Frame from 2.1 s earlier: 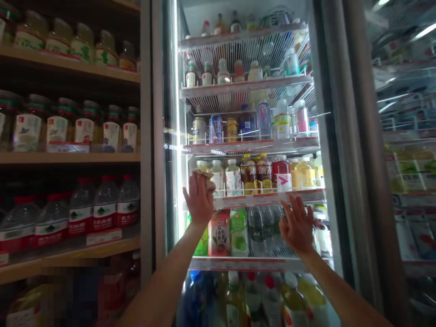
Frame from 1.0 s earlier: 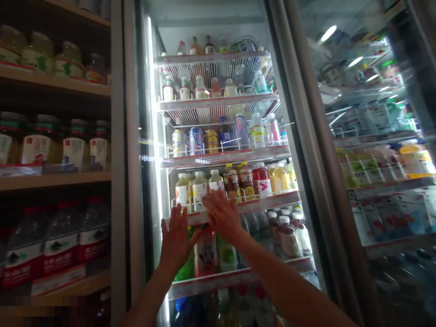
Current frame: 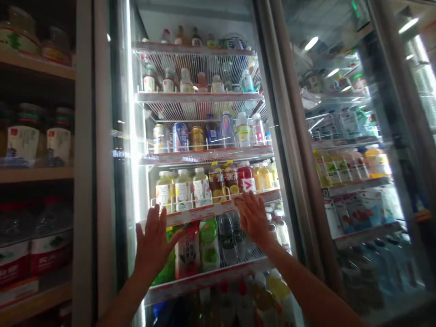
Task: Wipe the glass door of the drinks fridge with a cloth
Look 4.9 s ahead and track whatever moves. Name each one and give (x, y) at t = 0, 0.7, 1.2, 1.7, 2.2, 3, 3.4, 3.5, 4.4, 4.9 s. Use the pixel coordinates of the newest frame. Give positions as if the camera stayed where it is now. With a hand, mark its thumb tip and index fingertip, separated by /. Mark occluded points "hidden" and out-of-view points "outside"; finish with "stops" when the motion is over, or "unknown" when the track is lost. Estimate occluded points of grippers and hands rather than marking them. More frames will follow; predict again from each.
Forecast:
small beige cloth: (243, 202) (260, 224) (258, 238) (253, 263) (220, 267) (198, 268) (211, 233) (220, 215) (255, 220) (283, 186)
left hand: (181, 231)/(164, 208) (187, 254)/(178, 232) (198, 278)/(188, 258) (198, 285)/(189, 265) (189, 291)/(178, 270) (181, 279)/(172, 253) (184, 259)/(176, 237) (187, 251)/(179, 229) (212, 219)/(205, 200) (202, 204)/(195, 186)
right hand: (250, 208)/(245, 195) (255, 231)/(255, 214) (258, 253)/(253, 237) (257, 275)/(253, 258) (229, 274)/(216, 261) (205, 271)/(191, 263) (214, 243)/(204, 232) (219, 235)/(211, 222) (258, 222)/(249, 210) (278, 193)/(278, 178)

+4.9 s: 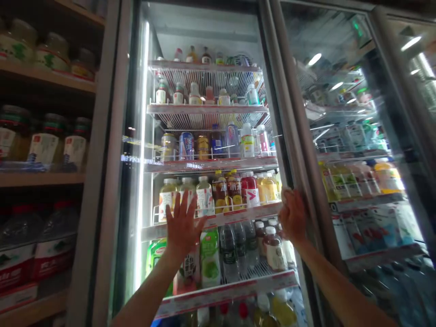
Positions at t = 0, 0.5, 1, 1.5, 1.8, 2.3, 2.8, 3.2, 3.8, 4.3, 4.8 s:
small beige cloth: (287, 198) (270, 170) (245, 171) (214, 178) (251, 162) (216, 180) (174, 177) (156, 179) (209, 184) (155, 181) (140, 188)
left hand: (204, 213)/(198, 193) (193, 205)/(184, 188) (192, 207)/(184, 189) (192, 208)/(184, 190) (190, 209)/(184, 191) (231, 189)/(226, 176) (184, 183)/(179, 174) (171, 183)/(169, 171) (206, 190)/(210, 178) (166, 186)/(166, 174) (162, 191)/(159, 178)
right hand: (282, 205)/(282, 190) (259, 181)/(261, 166) (241, 181)/(241, 167) (224, 185)/(217, 171) (241, 174)/(242, 158) (233, 199)/(235, 178) (241, 195)/(243, 178) stops

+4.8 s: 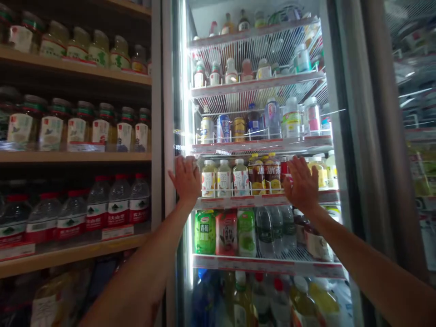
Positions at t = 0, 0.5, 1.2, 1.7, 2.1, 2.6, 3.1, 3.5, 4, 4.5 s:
small beige cloth: (190, 167) (246, 174) (264, 189) (307, 194) (350, 246) (295, 224) (265, 222) (252, 247) (205, 223) (193, 257)
left hand: (207, 170)/(204, 160) (245, 183)/(251, 173) (266, 210)/(275, 203) (307, 194)/(317, 188) (351, 252)/(361, 248) (299, 237)/(310, 231) (263, 240)/(273, 233) (249, 251)/(260, 246) (210, 241)/(218, 233) (193, 263)/(201, 253)
right hand: (286, 179)/(288, 161) (286, 179)/(287, 162) (306, 195)/(304, 176) (357, 206)/(357, 185) (389, 210)/(396, 186) (333, 229)/(328, 208) (300, 239)/(289, 221) (282, 241)/(272, 224) (267, 234)/(256, 219) (265, 235)/(256, 220)

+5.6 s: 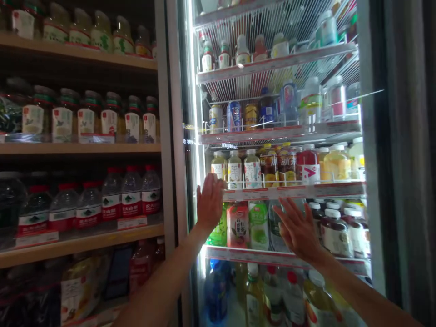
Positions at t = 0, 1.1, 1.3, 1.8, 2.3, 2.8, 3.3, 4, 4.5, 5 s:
small beige cloth: (215, 187) (257, 190) (221, 166) (246, 179) (240, 177) (222, 165) (250, 178) (258, 181) (336, 163) (319, 175)
left hand: (216, 191)/(218, 178) (249, 195)/(258, 182) (237, 181)/(236, 165) (249, 186)/(249, 169) (239, 180)/(240, 165) (240, 176)/(236, 160) (248, 183)/(253, 168) (257, 196)/(247, 171) (250, 195)/(241, 175) (251, 195)/(241, 174)
right hand: (280, 223)/(273, 207) (290, 202)/(291, 181) (296, 202)/(301, 182) (296, 204)/(300, 183) (292, 205)/(296, 184) (296, 204)/(299, 184) (300, 206)/(304, 186) (253, 190)/(248, 174) (310, 182)/(310, 168) (323, 193)/(317, 176)

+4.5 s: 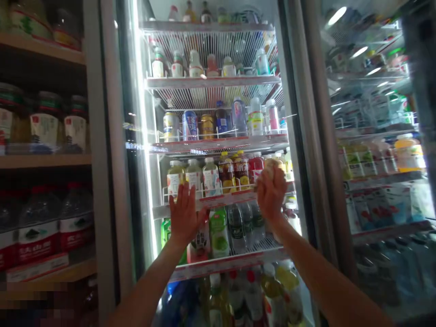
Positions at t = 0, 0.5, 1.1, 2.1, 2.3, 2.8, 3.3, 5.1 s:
small beige cloth: (271, 170) (262, 180) (294, 168) (235, 150) (253, 131) (205, 144) (206, 150) hidden
left hand: (205, 206)/(194, 186) (206, 206)/(195, 185) (205, 206)/(195, 186) (180, 165)/(167, 151) (181, 167)/(169, 152) stops
right hand: (256, 188)/(254, 175) (265, 196)/(260, 182) (279, 179)/(279, 164) (240, 153)/(233, 141) (244, 143)/(244, 128) (210, 154)/(201, 142) (206, 156)/(195, 146) (241, 167)/(241, 151)

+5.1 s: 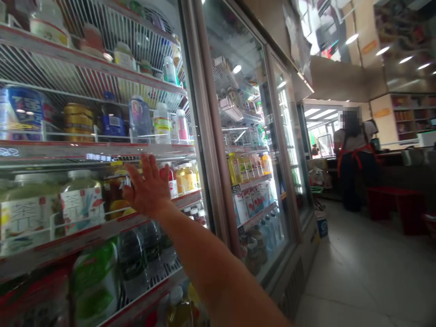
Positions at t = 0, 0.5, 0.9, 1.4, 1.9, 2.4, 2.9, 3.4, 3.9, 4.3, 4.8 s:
small beige cloth: hidden outside outside (36, 126) (158, 165) (194, 169) (192, 198) (207, 248) (188, 231) (183, 240) (160, 294)
right hand: (124, 185)/(126, 165) (128, 188)/(127, 170) (129, 188)/(128, 171) (164, 178)/(164, 162) (204, 178)/(203, 161) (215, 188)/(213, 172) (214, 196)/(211, 179) (221, 206)/(216, 191) (210, 223)/(202, 209) (213, 234)/(203, 219) (198, 255)/(187, 239)

